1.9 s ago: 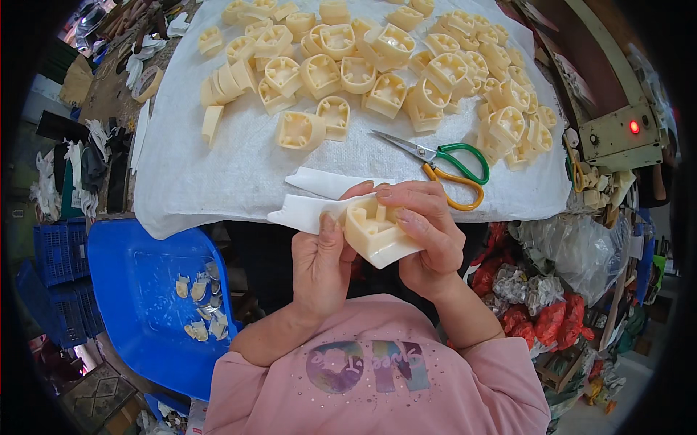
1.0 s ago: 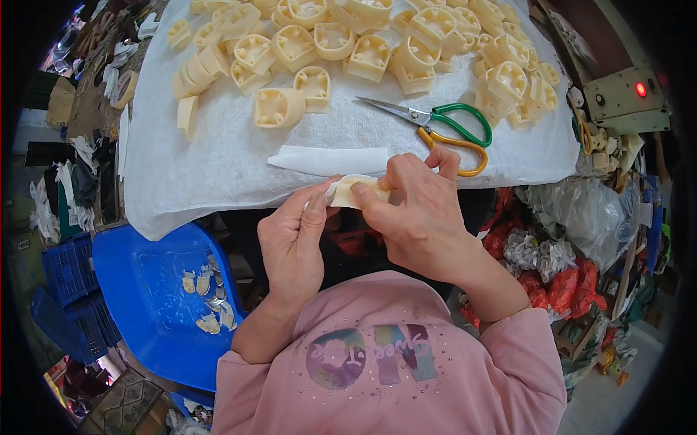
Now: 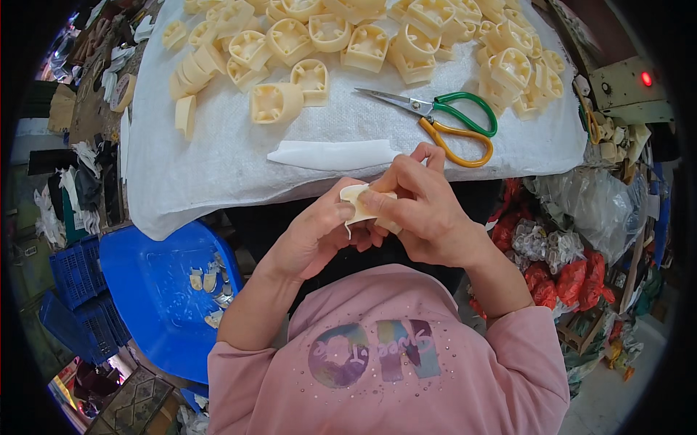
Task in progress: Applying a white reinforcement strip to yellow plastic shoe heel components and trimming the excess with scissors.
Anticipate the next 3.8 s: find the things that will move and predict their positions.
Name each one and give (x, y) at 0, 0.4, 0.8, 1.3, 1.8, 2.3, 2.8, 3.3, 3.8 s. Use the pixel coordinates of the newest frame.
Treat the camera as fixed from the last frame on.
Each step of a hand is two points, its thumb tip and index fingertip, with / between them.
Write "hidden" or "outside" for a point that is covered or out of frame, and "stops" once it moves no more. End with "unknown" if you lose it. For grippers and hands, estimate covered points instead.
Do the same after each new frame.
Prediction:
yellow plastic shoe heel: (363, 203) (366, 200) (368, 207) (358, 208) (360, 210) (368, 214) (371, 218) (366, 207) (346, 198)
white strip with silver face: (350, 194) (356, 189) (350, 194) (350, 192) (351, 197) (354, 198) (354, 198) (353, 197) (332, 241)
left hand: (346, 203)/(378, 194) (364, 197)/(385, 198) (349, 221)/(342, 201) (332, 207)/(335, 200) (342, 208)/(342, 202) (353, 215)/(349, 199) (364, 204)/(350, 220) (369, 215)/(356, 203) (342, 212)/(333, 218)
right hand: (385, 223)/(361, 212) (389, 216)/(360, 203) (389, 218)/(367, 193) (386, 224)/(372, 201) (384, 224)/(371, 205) (388, 221)/(370, 201) (399, 224)/(372, 215) (388, 216)/(365, 204) (414, 217)/(419, 180)

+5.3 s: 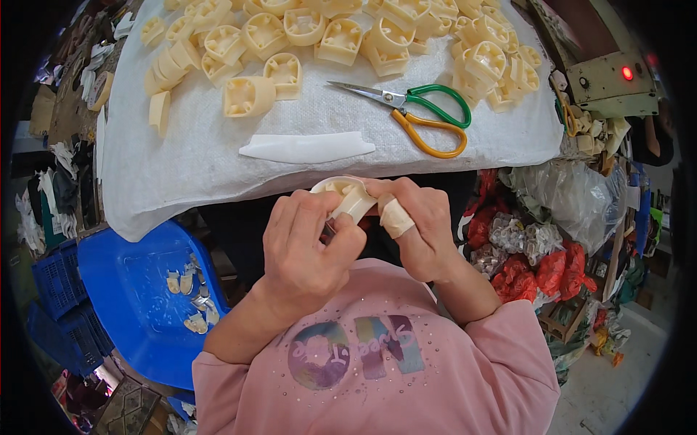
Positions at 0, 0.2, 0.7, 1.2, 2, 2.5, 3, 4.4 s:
yellow plastic shoe heel: (345, 198) (343, 197) (351, 202) (353, 196) (366, 210) (360, 206) (371, 197) (335, 185)
white strip with silver face: (340, 179) (358, 187) (352, 180) (367, 183) (339, 201) (378, 196) (382, 176) (354, 208)
left hand: (345, 229)/(341, 228) (338, 222)/(333, 224) (346, 226)/(335, 233) (350, 217)/(333, 209) (359, 209)/(351, 199) (354, 201)/(342, 193) (369, 226)/(361, 210) (332, 213)/(342, 226)
right hand: (381, 210)/(362, 186) (387, 195)/(364, 173) (362, 221)/(336, 159) (379, 204)/(367, 173) (377, 195)/(379, 186) (410, 154)/(392, 143) (388, 204)/(373, 147) (373, 205)/(362, 219)

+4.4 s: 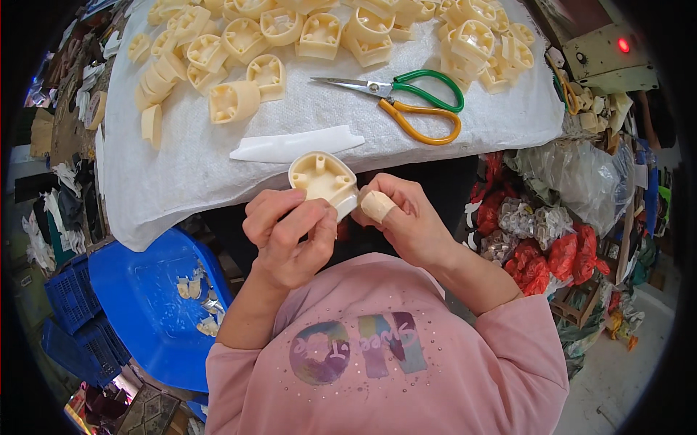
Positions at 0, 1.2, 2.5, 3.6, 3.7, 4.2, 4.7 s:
yellow plastic shoe heel: (323, 182) (352, 179) (338, 216) (338, 199) (337, 191) (343, 207) (348, 211)
white strip with silver face: (344, 203) (325, 177) (333, 189) (317, 174) (311, 178) (316, 196) (323, 198)
left hand: (324, 210)/(332, 223) (340, 250)/(335, 197) (273, 187)/(326, 143) (314, 182)/(323, 157) (328, 193)/(316, 148) (343, 221)/(309, 154) (356, 221)/(327, 147)
right hand: (363, 199)/(355, 214) (361, 216)/(350, 129) (336, 168)/(319, 185) (353, 188)/(330, 163) (353, 172)/(330, 160) (350, 171)/(333, 173) (341, 182)/(328, 184)

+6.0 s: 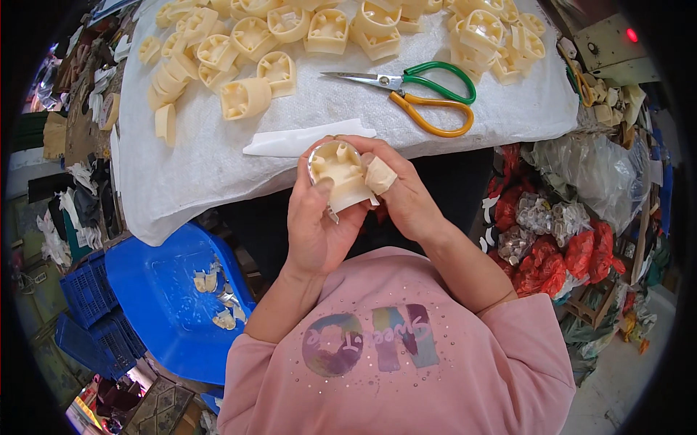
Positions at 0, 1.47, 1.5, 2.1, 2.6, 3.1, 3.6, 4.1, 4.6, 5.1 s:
yellow plastic shoe heel: (340, 175) (368, 193) (368, 192) (358, 176) (346, 169) (351, 168) (351, 175) (353, 163) (298, 162) (302, 170)
white strip with silver face: (314, 160) (364, 163) (365, 161) (363, 141) (367, 134) (363, 138) (375, 150) (348, 155) (301, 187) (304, 146)
scissors with green and yellow handles: (401, 86) (401, 86) (401, 86) (401, 86) (401, 86) (401, 86) (401, 86) (401, 86) (402, 87) (444, 186)
left hand: (324, 180)/(330, 133) (374, 203)/(353, 160) (377, 203)/(355, 159) (370, 181)/(345, 140) (373, 179)/(314, 139) (363, 187)/(335, 132) (359, 193)/(352, 145) (360, 183)/(349, 126) (300, 197)/(273, 133) (316, 201)/(285, 145)
right hand: (363, 164)/(338, 141) (380, 166)/(361, 161) (380, 163)/(361, 156) (373, 164)/(359, 132) (384, 142)/(347, 127) (377, 158)/(357, 136) (377, 153)/(357, 139) (351, 173)/(345, 140) (454, 116)/(432, 80) (427, 220)/(421, 152)

